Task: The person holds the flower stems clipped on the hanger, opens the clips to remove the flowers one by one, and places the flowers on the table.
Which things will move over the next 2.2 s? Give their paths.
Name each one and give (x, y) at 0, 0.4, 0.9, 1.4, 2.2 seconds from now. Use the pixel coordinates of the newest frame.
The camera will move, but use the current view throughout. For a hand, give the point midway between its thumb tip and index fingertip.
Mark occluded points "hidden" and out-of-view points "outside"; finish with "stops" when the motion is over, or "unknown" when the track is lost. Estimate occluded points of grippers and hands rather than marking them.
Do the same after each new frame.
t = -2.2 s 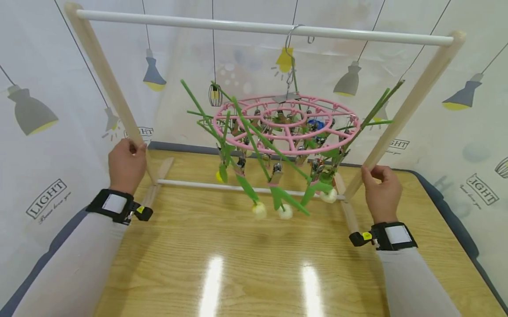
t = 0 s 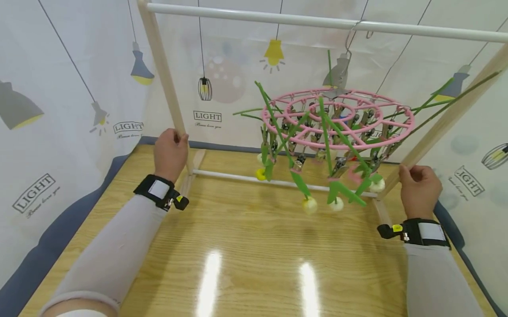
left hand: (189, 136) (190, 136) (191, 136) (203, 113) (277, 127)
right hand: (397, 167) (398, 168) (411, 161) (455, 117) (379, 70)

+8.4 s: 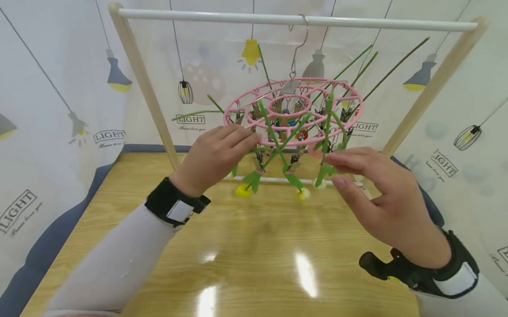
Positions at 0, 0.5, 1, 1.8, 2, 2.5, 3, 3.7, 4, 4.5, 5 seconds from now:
pale yellow tulip: (289, 174) (289, 174) (289, 174) (284, 174) (284, 175) (282, 176) (283, 176) (284, 177) (283, 177) (280, 181) (289, 190)
left hand: (255, 142) (240, 139) (282, 190) (290, 180) (290, 182) (289, 183) (289, 184) (290, 185) (289, 185) (286, 189) (291, 198)
right hand: (327, 167) (331, 174) (334, 177) (317, 179) (309, 177) (289, 166) (288, 164) (291, 165) (291, 166) stops

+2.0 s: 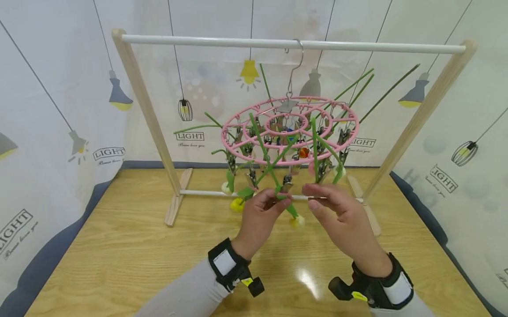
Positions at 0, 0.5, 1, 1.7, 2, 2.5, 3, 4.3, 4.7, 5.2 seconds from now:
pale yellow tulip: (281, 192) (280, 193) (280, 193) (281, 194) (281, 194) (277, 198) (286, 208) (125, 156) (131, 195) (127, 196)
left hand: (288, 198) (287, 199) (287, 200) (289, 201) (288, 201) (285, 205) (289, 215) (143, 165) (141, 201) (137, 202)
right hand: (307, 193) (287, 182) (286, 180) (289, 181) (289, 181) (293, 182) (291, 178) (285, 180) stops

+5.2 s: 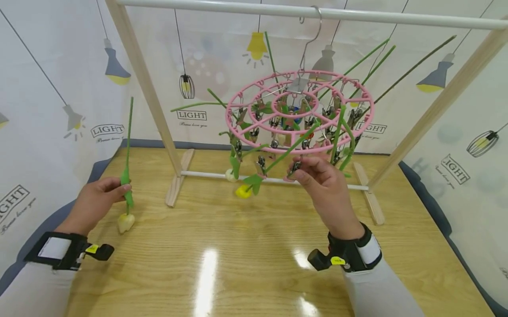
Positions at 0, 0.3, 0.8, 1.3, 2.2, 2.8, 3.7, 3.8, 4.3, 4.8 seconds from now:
pale yellow tulip: (126, 179) (128, 180) (130, 192) (129, 195) (132, 200) stops
white tulip: (334, 152) (334, 152) (334, 152) (334, 152) (334, 152) (334, 152) (341, 178) (339, 178) (335, 180) (326, 183)
left hand: (138, 184) (139, 184) (138, 195) (136, 197) (165, 178) (276, 199) (329, 179) (327, 179) (324, 182) (317, 188)
right hand: (295, 168) (296, 168) (296, 168) (294, 170) (297, 180) (342, 168) (351, 164) (350, 163) (334, 162) (321, 161)

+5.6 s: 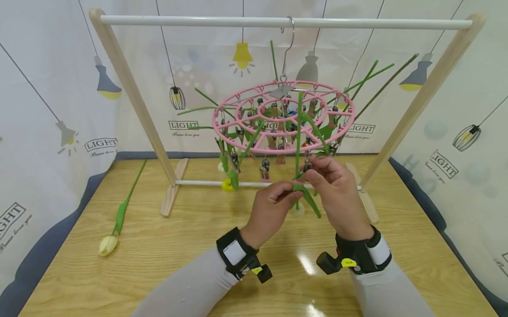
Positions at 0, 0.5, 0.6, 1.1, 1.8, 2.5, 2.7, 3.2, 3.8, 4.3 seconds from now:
white tulip: (298, 186) (299, 188) (300, 187) (294, 188) (289, 193) (217, 179) (186, 174) (141, 182) (142, 205) (143, 208)
left hand: (300, 191) (301, 191) (301, 191) (297, 193) (292, 199) (227, 184) (199, 180) (154, 187) (149, 202) (149, 208)

